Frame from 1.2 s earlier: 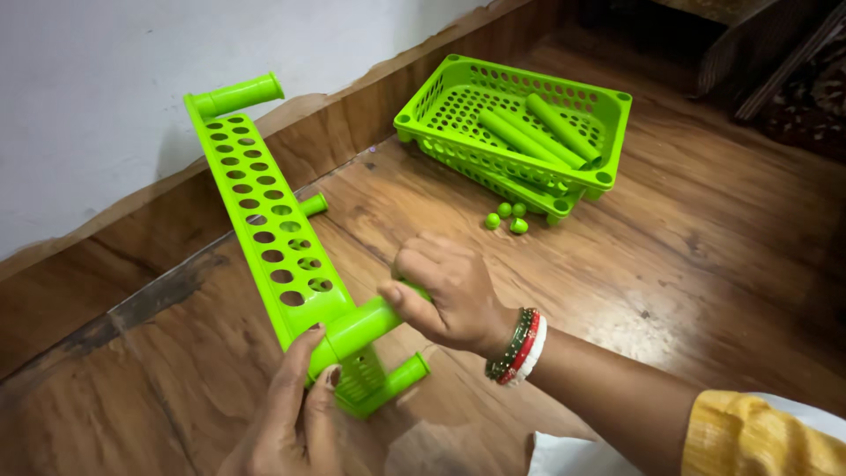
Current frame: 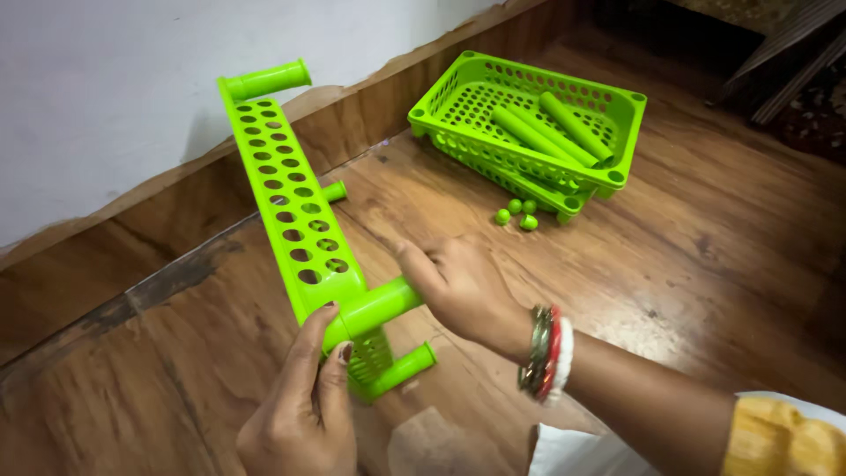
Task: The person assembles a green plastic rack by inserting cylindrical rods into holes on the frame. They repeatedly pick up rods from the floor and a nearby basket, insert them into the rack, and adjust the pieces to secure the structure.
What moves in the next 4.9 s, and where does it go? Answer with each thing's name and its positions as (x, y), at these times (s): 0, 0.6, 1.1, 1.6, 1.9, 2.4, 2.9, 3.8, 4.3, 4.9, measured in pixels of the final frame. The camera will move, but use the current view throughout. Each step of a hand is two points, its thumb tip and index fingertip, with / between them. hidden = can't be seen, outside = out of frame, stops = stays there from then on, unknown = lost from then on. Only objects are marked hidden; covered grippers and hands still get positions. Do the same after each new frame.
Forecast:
left hand: (347, 348)/(328, 308) (344, 344)/(325, 307) (342, 342)/(325, 305) (342, 344)/(325, 305) (341, 344)/(324, 306) (342, 341)/(326, 303) (338, 347)/(326, 309) (349, 360)/(272, 307) (355, 360)/(331, 333) (325, 343)/(281, 292)
right hand: (406, 250)/(421, 277) (407, 254)/(427, 284) (408, 249)/(418, 273) (403, 259)/(422, 272) (403, 256)/(418, 289) (406, 250)/(423, 270) (395, 256)/(414, 272) (406, 303)/(388, 263) (381, 278)/(379, 273) (378, 299)/(374, 283)

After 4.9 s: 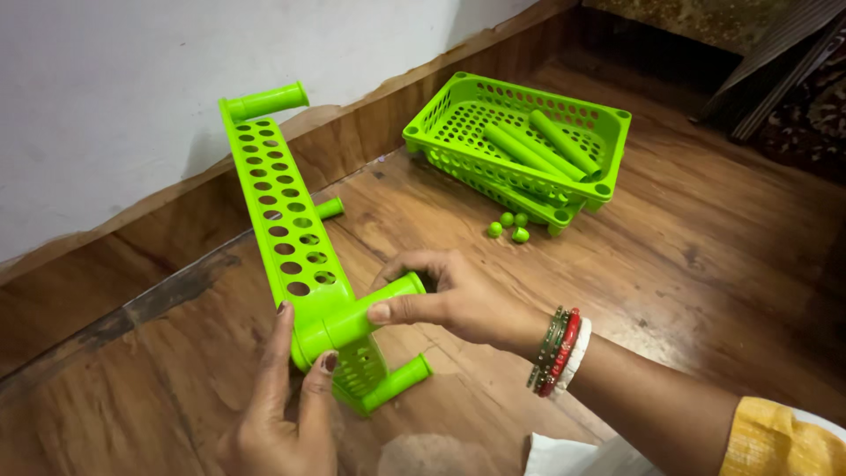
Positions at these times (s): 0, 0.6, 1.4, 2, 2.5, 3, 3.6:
left hand: (326, 359)/(285, 309) (335, 359)/(288, 308) (343, 362)/(283, 308) (343, 365)/(298, 309) (338, 366)/(298, 314) (340, 363)/(299, 310) (341, 359)/(298, 308)
right hand: (378, 314)/(374, 299) (388, 325)/(380, 289) (381, 294)/(404, 290) (382, 313)/(398, 300) (374, 263)/(391, 285) (369, 270)/(394, 299) (375, 264)/(399, 298)

